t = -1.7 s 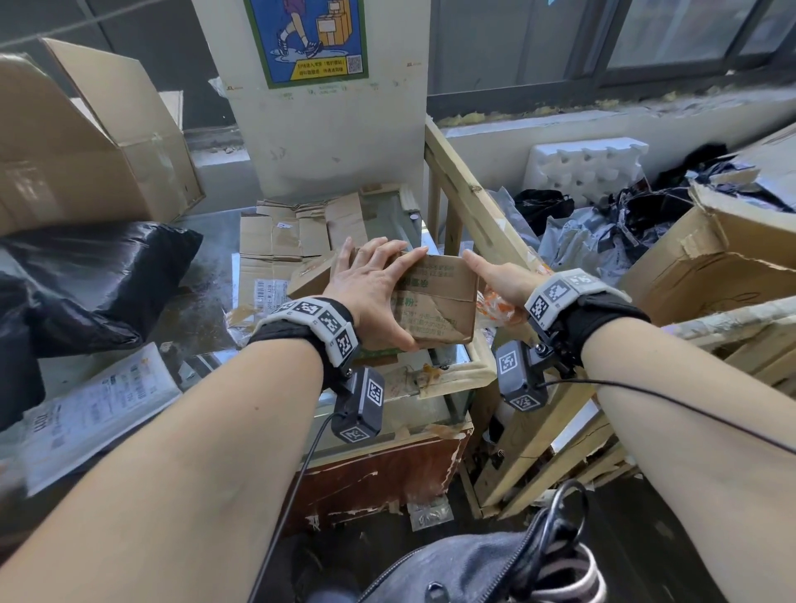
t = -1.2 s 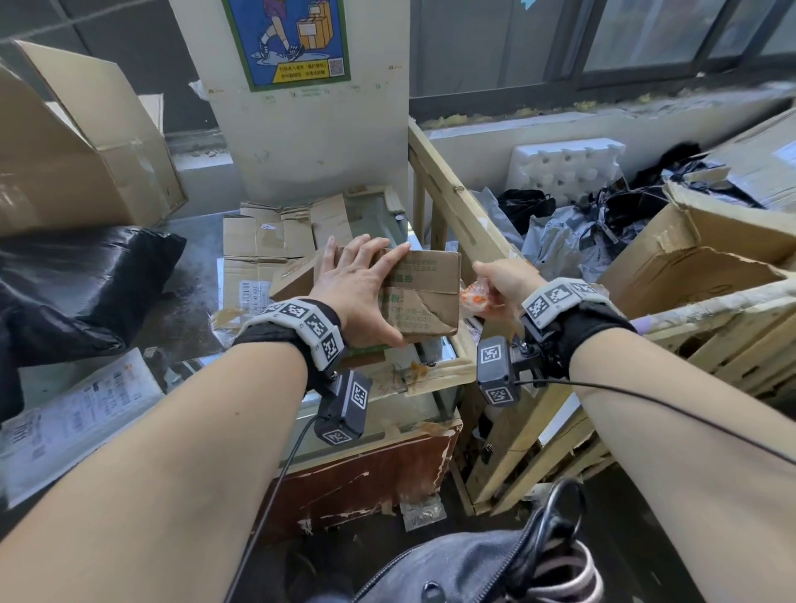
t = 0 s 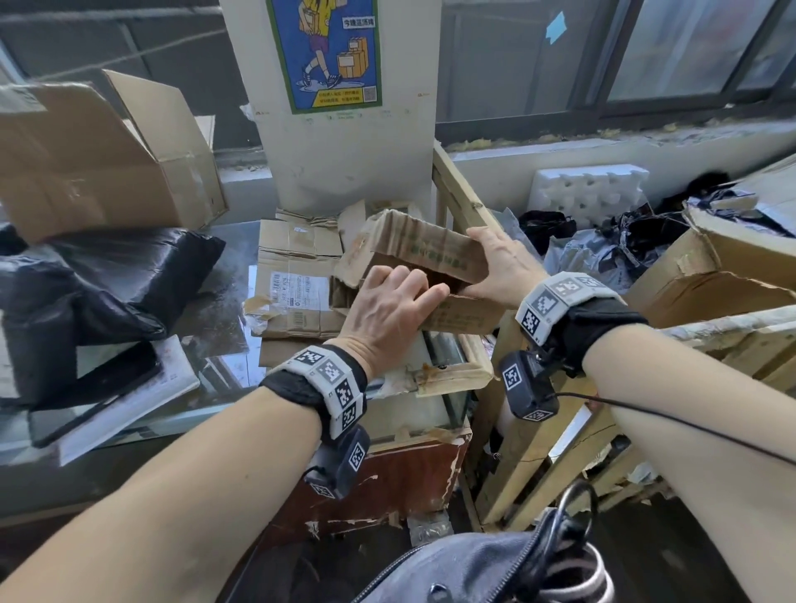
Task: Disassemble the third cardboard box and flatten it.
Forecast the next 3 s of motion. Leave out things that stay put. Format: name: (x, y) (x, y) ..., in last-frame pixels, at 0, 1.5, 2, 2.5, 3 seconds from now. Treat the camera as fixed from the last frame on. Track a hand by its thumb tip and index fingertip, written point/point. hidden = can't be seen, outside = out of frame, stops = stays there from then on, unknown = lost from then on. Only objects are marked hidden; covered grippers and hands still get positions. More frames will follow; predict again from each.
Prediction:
small brown cardboard box with green print and orange tape: (417, 267) (416, 222) (428, 232) (423, 210) (410, 178)
left hand: (413, 311)/(439, 287) (380, 275)/(400, 267) (433, 300)/(438, 275) (433, 292)/(381, 227) (394, 205)/(318, 154)
right hand: (457, 290)/(469, 229) (495, 229)/(482, 257) (440, 282)/(429, 275) (438, 256)/(428, 256) (440, 226)/(444, 203)

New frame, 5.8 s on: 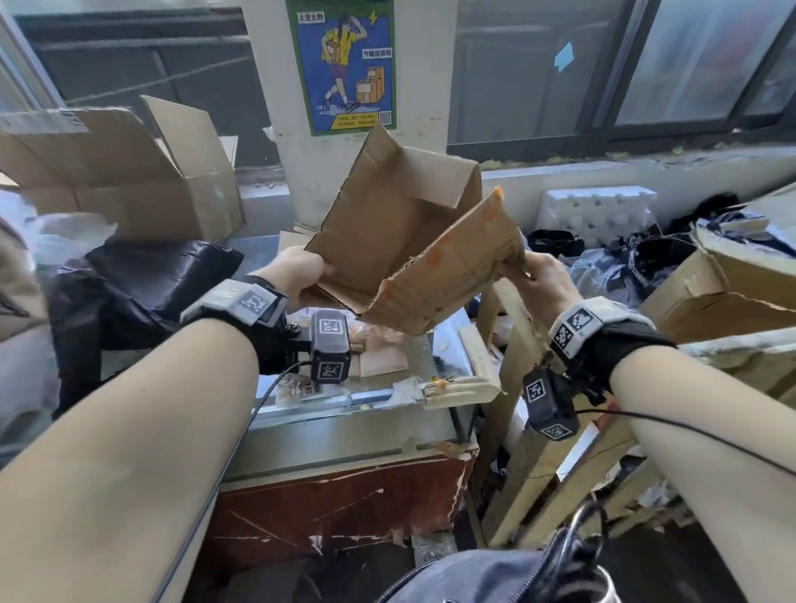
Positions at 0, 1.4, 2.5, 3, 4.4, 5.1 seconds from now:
small brown cardboard box with green print and orange tape: (417, 236) (397, 174) (412, 298) (438, 314) (416, 360) (413, 354)
left hand: (331, 276)/(336, 271) (353, 233)/(354, 180) (329, 246)/(322, 269) (388, 284)/(384, 279) (376, 345)/(335, 360) (363, 291)/(337, 271)
right hand: (499, 264)/(499, 275) (471, 177)/(459, 203) (469, 245)/(477, 220) (491, 256)/(496, 227) (468, 310)/(477, 258) (439, 296)/(488, 268)

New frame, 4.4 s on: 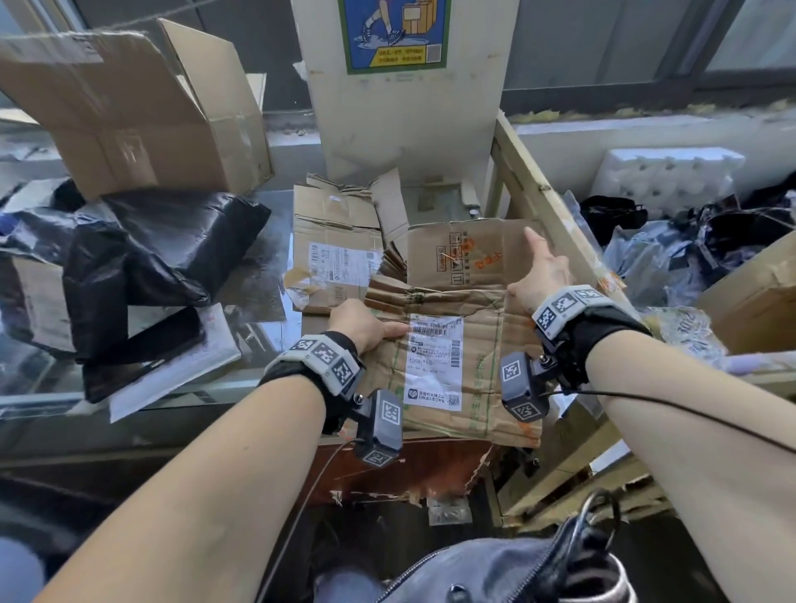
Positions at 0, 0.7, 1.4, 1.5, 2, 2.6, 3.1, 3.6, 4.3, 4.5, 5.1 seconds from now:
small brown cardboard box with green print and orange tape: (454, 342) (451, 335) (452, 324) (454, 323) (434, 331) (433, 356) (427, 375) (440, 376) (484, 197) (426, 148) (365, 200)
left hand: (411, 323)/(365, 335) (401, 263)/(372, 237) (430, 230)/(412, 212) (440, 220)/(421, 202) (415, 249)/(411, 211) (421, 337)/(419, 292) (427, 405)/(414, 311) (435, 403)/(416, 313) (494, 57)/(437, 137) (419, 103)/(419, 141) (302, 185)/(305, 177)
right hand: (516, 290)/(533, 231) (486, 272)/(546, 243) (502, 267)/(548, 236) (503, 264)/(555, 228) (473, 287)/(516, 222) (451, 382)/(436, 304) (451, 408)/(448, 319) (507, 382)/(551, 370) (566, 179)/(541, 163) (512, 174)/(498, 183) (463, 223)/(524, 226)

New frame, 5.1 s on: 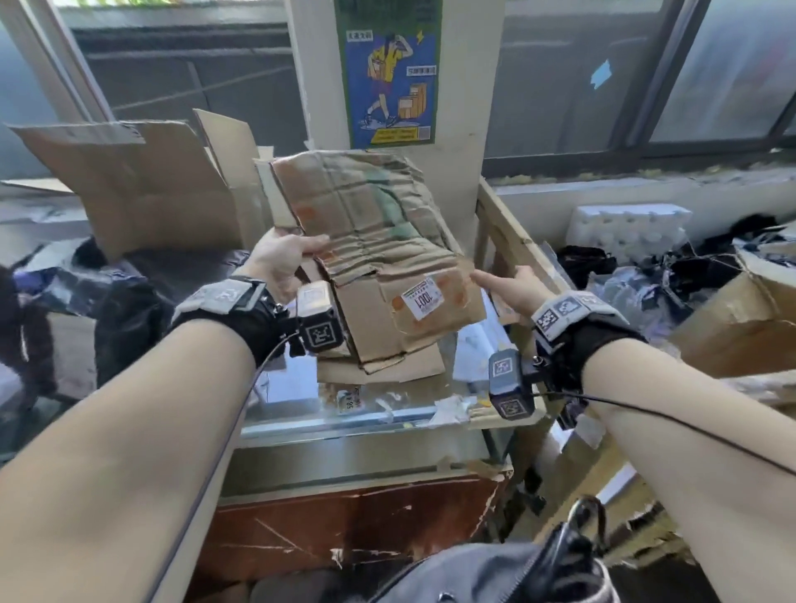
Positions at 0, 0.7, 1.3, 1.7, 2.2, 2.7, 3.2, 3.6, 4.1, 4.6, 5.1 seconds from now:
small brown cardboard box with green print and orange tape: (379, 255) (343, 247) (355, 301) (352, 304) (367, 310) (372, 320) (373, 317) (370, 310) (367, 296) (369, 210) (473, 195)
flattened brown cardboard with white shipping label: (392, 367) (392, 367) (392, 367) (392, 367) (392, 367) (392, 367) (392, 367) (364, 394) (371, 391) (323, 115) (477, 39)
left hand: (328, 244)/(329, 237) (292, 237)/(293, 230) (335, 292)/(309, 307) (337, 299)/(329, 312) (343, 305)/(303, 291) (355, 343)/(361, 279) (362, 340)/(360, 277) (353, 287)/(322, 306) (345, 286)/(345, 289) (341, 203)/(336, 207) (432, 171)/(440, 171)
right hand: (464, 273)/(514, 273) (391, 258)/(414, 273) (399, 320)/(414, 330) (393, 320)/(418, 324) (383, 330)/(377, 266) (381, 335)/(377, 277) (380, 333)/(375, 277) (387, 333)/(386, 297) (396, 323)/(411, 280) (460, 261)/(481, 252) (594, 223)/(599, 235)

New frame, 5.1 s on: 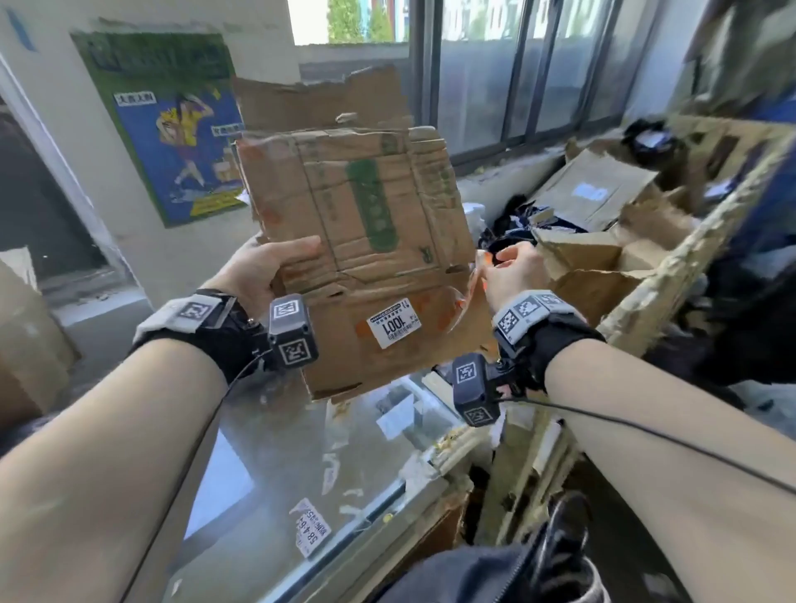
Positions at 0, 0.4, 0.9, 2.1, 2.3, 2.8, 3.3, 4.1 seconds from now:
small brown cardboard box with green print and orange tape: (367, 255) (509, 226) (669, 262) outside outside outside (708, 548) (676, 497)
flattened brown cardboard with white shipping label: (323, 102) (507, 57) (720, 64) (748, 515) outside outside (677, 600) (647, 546)
left hand: (322, 244)/(323, 238) (475, 209)/(474, 204) (628, 221)/(629, 221) outside outside (773, 467)/(768, 474) (672, 533)/(656, 540) (634, 498)/(620, 495)
right hand: (479, 250)/(489, 259) (597, 242)/(606, 265) (784, 286)/(766, 324) outside outside outside (769, 592)/outside (702, 575)/(693, 574)

